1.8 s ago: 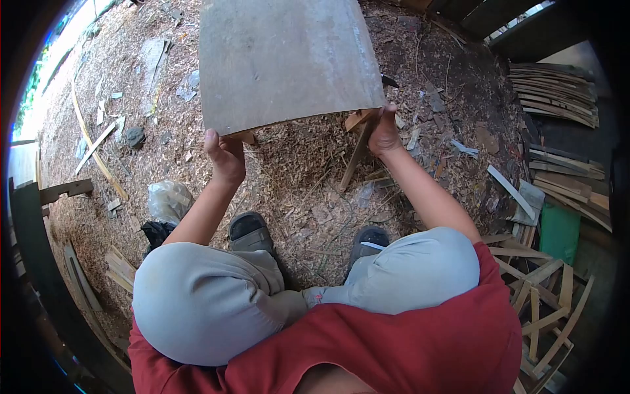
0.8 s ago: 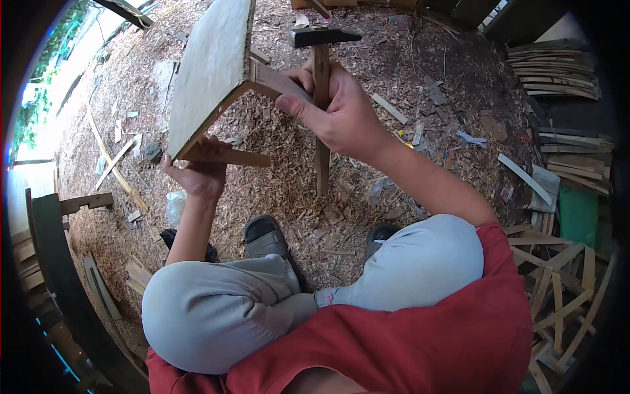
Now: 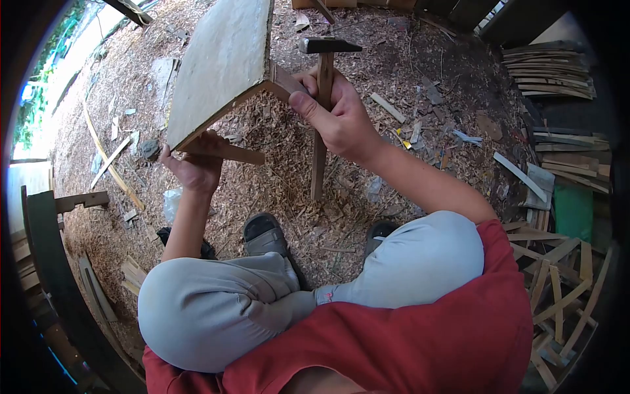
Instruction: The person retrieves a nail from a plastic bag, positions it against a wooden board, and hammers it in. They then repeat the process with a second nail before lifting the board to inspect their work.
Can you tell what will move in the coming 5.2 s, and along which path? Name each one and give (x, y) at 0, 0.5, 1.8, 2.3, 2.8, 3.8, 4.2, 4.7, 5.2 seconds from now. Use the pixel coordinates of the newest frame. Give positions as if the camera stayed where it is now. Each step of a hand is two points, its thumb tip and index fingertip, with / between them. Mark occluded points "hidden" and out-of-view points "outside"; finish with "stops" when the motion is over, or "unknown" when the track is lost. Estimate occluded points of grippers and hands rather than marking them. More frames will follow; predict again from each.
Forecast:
small wooden table with grey plywood top: (224, 63) (233, 65) (270, 80) (271, 80) (271, 78) (270, 76) (268, 74) (260, 69) (264, 67)
hammer with wooden handle: (323, 108) (330, 122) (378, 132) (389, 142) (419, 125) (391, 137) (388, 126) (347, 94) (349, 103)
left hand: (164, 146)/(197, 129) (166, 148)/(201, 127) (306, 141)/(317, 150) (319, 131)/(322, 148) (319, 130)/(321, 146) (320, 131)/(320, 148) (312, 131)/(316, 157) (193, 100)/(176, 95) (202, 102)/(193, 88)
right hand: (290, 97)/(308, 96) (309, 106)/(315, 110) (349, 123)/(362, 125) (388, 146)/(381, 128) (407, 131)/(402, 107) (388, 155)/(378, 133) (386, 136)/(385, 130) (326, 106)/(350, 102) (325, 113)/(349, 104)

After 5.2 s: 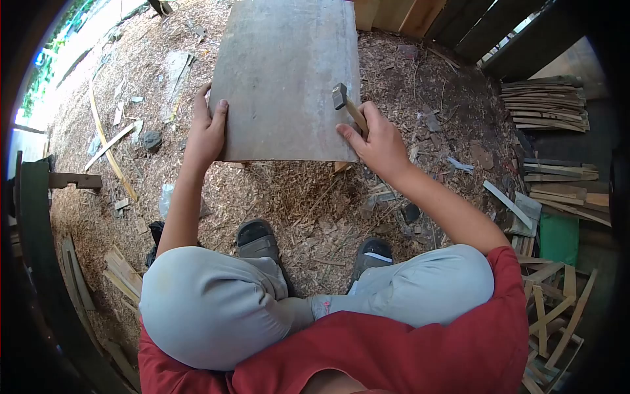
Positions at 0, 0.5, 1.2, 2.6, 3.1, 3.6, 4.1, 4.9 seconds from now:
small wooden table with grey plywood top: (287, 77) (284, 76) (285, 75) (298, 58) (290, 32) (264, 36) (259, 52) (259, 65)
hammer with wooden handle: (361, 122) (378, 150) (375, 147) (401, 115) (417, 89) (387, 71) (379, 83) (356, 111)
left hand: (222, 100)/(214, 85) (206, 145)/(208, 131) (221, 150)/(230, 137) (222, 111)/(238, 101) (193, 75)/(219, 65) (172, 94)/(196, 81) (179, 123)/(198, 105) (200, 141)/(215, 132)
right hand: (339, 129)/(360, 123) (352, 142)/(365, 133) (346, 144)/(364, 133) (381, 97)/(393, 100) (394, 53)/(410, 65) (349, 34)/(375, 45) (345, 71)/(365, 75) (327, 103)/(340, 103)

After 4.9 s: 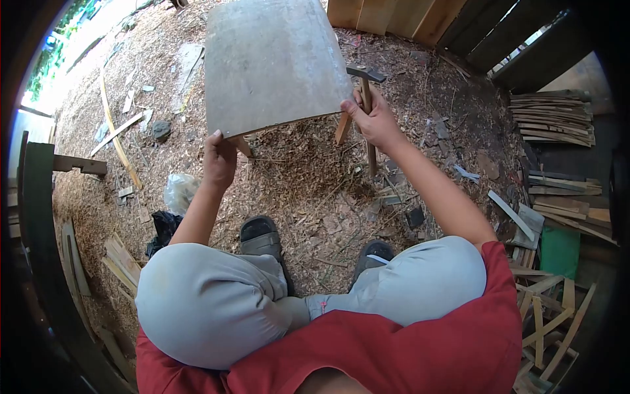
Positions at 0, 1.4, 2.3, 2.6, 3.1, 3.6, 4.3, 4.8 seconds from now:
hammer with wooden handle: (368, 112) (370, 132) (281, 170) (282, 196) (243, 228) (250, 227) stops
left hand: (211, 132)/(226, 124) (264, 90)/(260, 62) (123, 234)/(134, 204) (147, 258)/(147, 249) (184, 260)/(175, 251) (178, 259)/(178, 251) (161, 256)/(159, 251) (160, 254)/(159, 253)
right hand: (341, 102)/(353, 103) (349, 98)/(366, 103) (278, 157)/(275, 155) (257, 224)/(261, 213) (202, 249)/(201, 244) (178, 235)/(173, 231) (165, 239)/(165, 235) (193, 243)/(195, 238)

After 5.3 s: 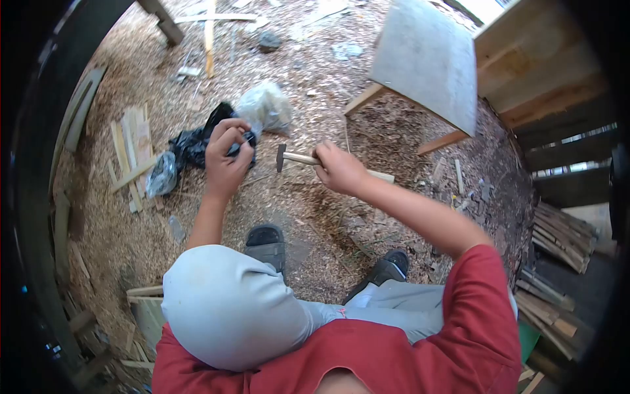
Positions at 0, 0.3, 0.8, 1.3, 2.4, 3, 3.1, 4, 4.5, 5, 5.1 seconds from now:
hammer with wooden handle: (325, 164) (382, 140) (459, 121) (453, 141) (451, 150) (449, 141) (449, 139) (445, 138) (441, 135) (452, 138) (452, 138)
small metal nail: (296, 120) (352, 112) (439, 107) (433, 107) stops
left hand: (246, 143)/(241, 144) (325, 110)/(322, 111) (442, 105)/(442, 98) (433, 105)/(435, 101) (431, 104)/(435, 85) (435, 106)/(437, 86) (435, 105)/(437, 86) (434, 107)/(436, 86) (434, 105)/(436, 86) (436, 113)/(433, 97) (429, 120)/(421, 109)
right hand: (317, 168)/(321, 159) (414, 154)/(415, 144) (482, 138)/(480, 133) (471, 147)/(469, 143) (469, 141)/(464, 137) (471, 145)/(469, 127) (470, 143)/(469, 126) (468, 144)/(467, 127) (465, 144)/(463, 126) (471, 145)/(471, 126) (471, 147)/(472, 128)

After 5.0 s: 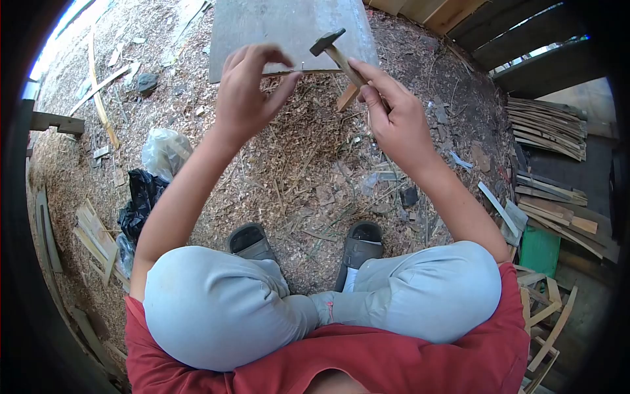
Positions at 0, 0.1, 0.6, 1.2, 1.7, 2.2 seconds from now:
hammer with wooden handle: (358, 81) (358, 81) (347, 85) (355, 72) (335, 88) (363, 69)
left hand: (299, 74)/(280, 60) (292, 89)/(276, 81) (282, 60)/(283, 81) (286, 63)/(285, 81) (286, 62)/(287, 79) (290, 86)/(279, 107)
right hand: (364, 90)/(353, 65) (365, 92)/(354, 67) (357, 95)/(344, 69) (363, 86)/(350, 51) (348, 102)/(331, 75) (370, 80)/(357, 51)

